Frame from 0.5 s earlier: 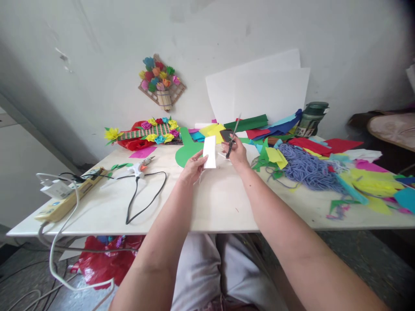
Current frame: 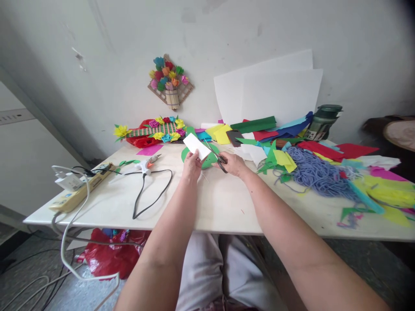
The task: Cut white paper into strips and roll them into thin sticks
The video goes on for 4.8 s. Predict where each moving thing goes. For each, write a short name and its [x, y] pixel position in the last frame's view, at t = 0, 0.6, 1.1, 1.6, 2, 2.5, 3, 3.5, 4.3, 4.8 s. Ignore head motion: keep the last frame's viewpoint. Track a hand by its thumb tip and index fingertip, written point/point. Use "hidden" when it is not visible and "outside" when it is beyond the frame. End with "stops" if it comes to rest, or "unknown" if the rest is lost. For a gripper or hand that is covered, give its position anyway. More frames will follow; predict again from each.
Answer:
small white paper piece: [196, 146] [194, 147] [195, 147] [195, 147] [197, 148] [199, 148] [204, 149] [205, 148] [213, 153] [212, 151]
black-handled scissors: [217, 156] [216, 157] [216, 156] [216, 157] [216, 157] [216, 156] [221, 153] [225, 150] stops
left hand: [198, 150]/[196, 150] [197, 151]/[196, 146] [197, 150]/[196, 146] [197, 151]/[195, 147] [199, 151]/[198, 148] [201, 151]/[200, 148] [205, 152]/[206, 148] [208, 153]/[208, 150] [206, 152]/[209, 148] [216, 155]/[215, 158]

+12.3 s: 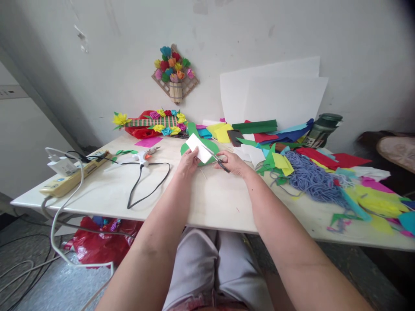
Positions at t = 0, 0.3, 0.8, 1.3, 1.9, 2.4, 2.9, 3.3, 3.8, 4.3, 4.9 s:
small white paper piece: [199, 149] [202, 149] [201, 149] [201, 150] [200, 152] [203, 153] [203, 153] [202, 152] [202, 152] [204, 155] [204, 156]
right hand: [215, 166]/[215, 156] [215, 166]/[216, 151] stops

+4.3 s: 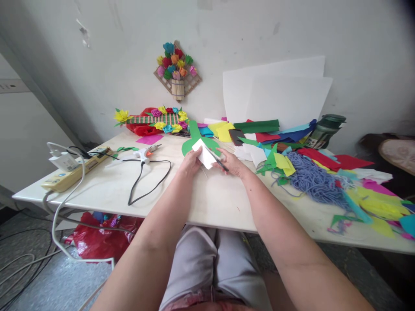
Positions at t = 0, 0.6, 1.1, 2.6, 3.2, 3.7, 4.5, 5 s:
small white paper piece: [205, 154] [205, 154] [206, 154] [204, 152] [198, 149] [200, 147] [217, 152] [220, 145]
black-handled scissors: [218, 162] [218, 160] [218, 160] [217, 159] [217, 156] [227, 151] [236, 141] [229, 146]
left hand: [203, 147]/[205, 146] [204, 147]/[206, 147] [204, 147]/[206, 148] [203, 145]/[204, 146] [194, 142]/[194, 142] [197, 144]/[194, 142] [210, 151]/[209, 154] [215, 153]/[213, 155]
right hand: [213, 165]/[215, 148] [211, 165]/[215, 149] [212, 164]/[215, 148] [209, 162]/[213, 148] [215, 163]/[212, 155] [220, 155]/[223, 154] [227, 147]/[233, 139] [220, 150]/[224, 142]

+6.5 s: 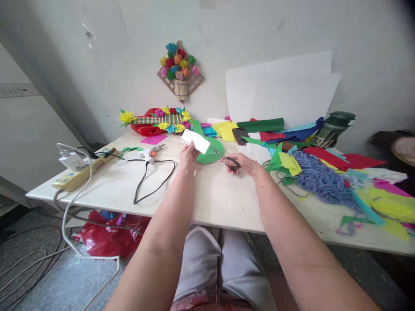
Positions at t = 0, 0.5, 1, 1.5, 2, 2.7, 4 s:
right hand: [222, 161]/[224, 165] [218, 166]/[220, 169] stops

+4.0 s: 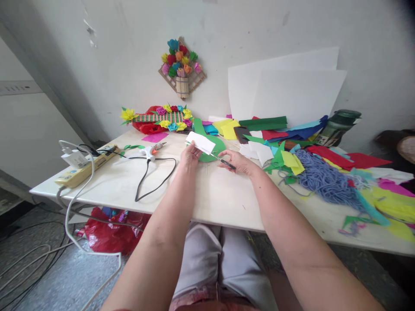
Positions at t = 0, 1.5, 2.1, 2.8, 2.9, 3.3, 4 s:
small white paper piece: [200, 143] [203, 144] [204, 146] [205, 147] stops
right hand: [217, 166]/[219, 158] [217, 165]/[217, 154] [218, 166]/[218, 155] [218, 166]/[217, 153] [218, 166]/[217, 153] [218, 167]/[216, 151] [217, 166]/[222, 148]

